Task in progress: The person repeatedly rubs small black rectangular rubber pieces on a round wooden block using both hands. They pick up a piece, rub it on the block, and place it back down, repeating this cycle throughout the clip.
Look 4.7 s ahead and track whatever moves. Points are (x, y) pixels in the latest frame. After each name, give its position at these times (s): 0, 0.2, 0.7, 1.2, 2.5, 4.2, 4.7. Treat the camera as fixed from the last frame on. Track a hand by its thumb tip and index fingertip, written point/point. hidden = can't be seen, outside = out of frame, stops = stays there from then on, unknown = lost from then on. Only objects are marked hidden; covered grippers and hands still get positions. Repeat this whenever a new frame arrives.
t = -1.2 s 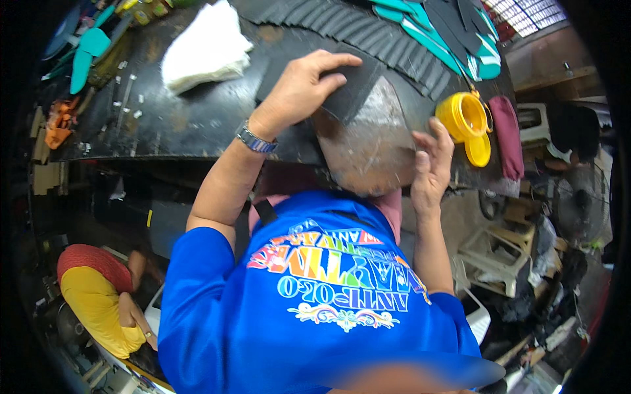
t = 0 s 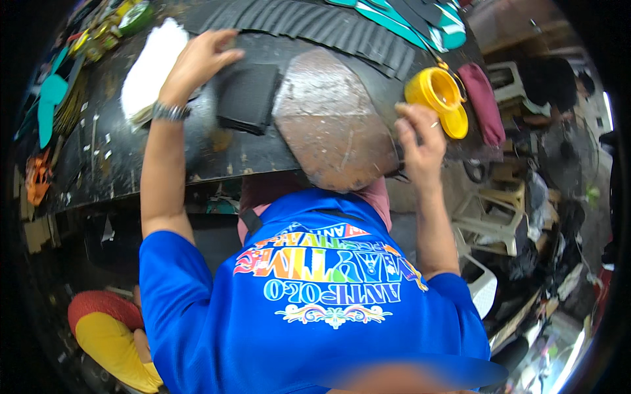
black rectangular rubber piece: (246, 94) (246, 94) (246, 94) (248, 88) (323, 112) stops
left hand: (238, 55)/(232, 32) (231, 88)/(223, 73) (233, 85)/(227, 68) (232, 79)/(224, 70) (323, 105)/(304, 58) (323, 117)/(325, 86) (323, 116)/(324, 85)
right hand: (398, 125)/(400, 111) (444, 82)/(444, 77) (451, 65)/(449, 72) (419, 132)/(424, 134) (355, 97)/(363, 68) (348, 109)/(345, 95) (338, 159)/(336, 141)

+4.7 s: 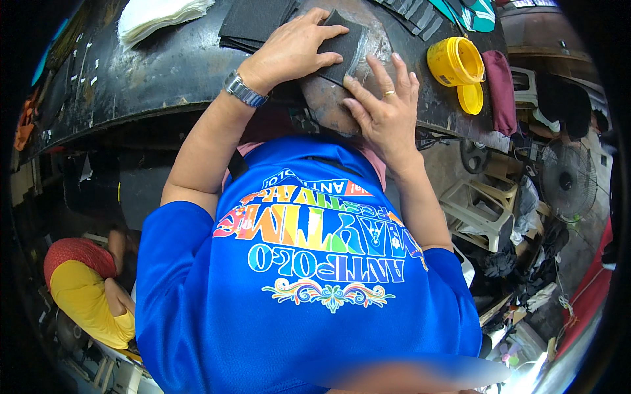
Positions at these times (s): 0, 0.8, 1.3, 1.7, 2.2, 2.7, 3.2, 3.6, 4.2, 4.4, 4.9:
black rectangular rubber piece: (340, 47) outside outside outside outside outside outside outside outside outside hidden
black rectangular rubber piece: (252, 17) (252, 17) (252, 17) (252, 17) (260, 14) (346, 49) (344, 54) (343, 54) (339, 52) (318, 4) outside
left hand: (336, 57)/(343, 27) outside outside outside (242, 16)/(231, 5) (336, 49)/(351, 29) (336, 57)/(348, 33) (337, 57)/(349, 32) (335, 53)/(348, 34) outside outside
right hand: (345, 103)/(347, 83) (374, 85)/(401, 59) (372, 85)/(403, 59) (431, 82)/(438, 68) (459, 46)/(461, 71) (475, 62)/(481, 72) (372, 58)/(376, 38) (364, 62)/(365, 44) (352, 118)/(354, 96) (375, 101)/(381, 78) (384, 82)/(402, 57)

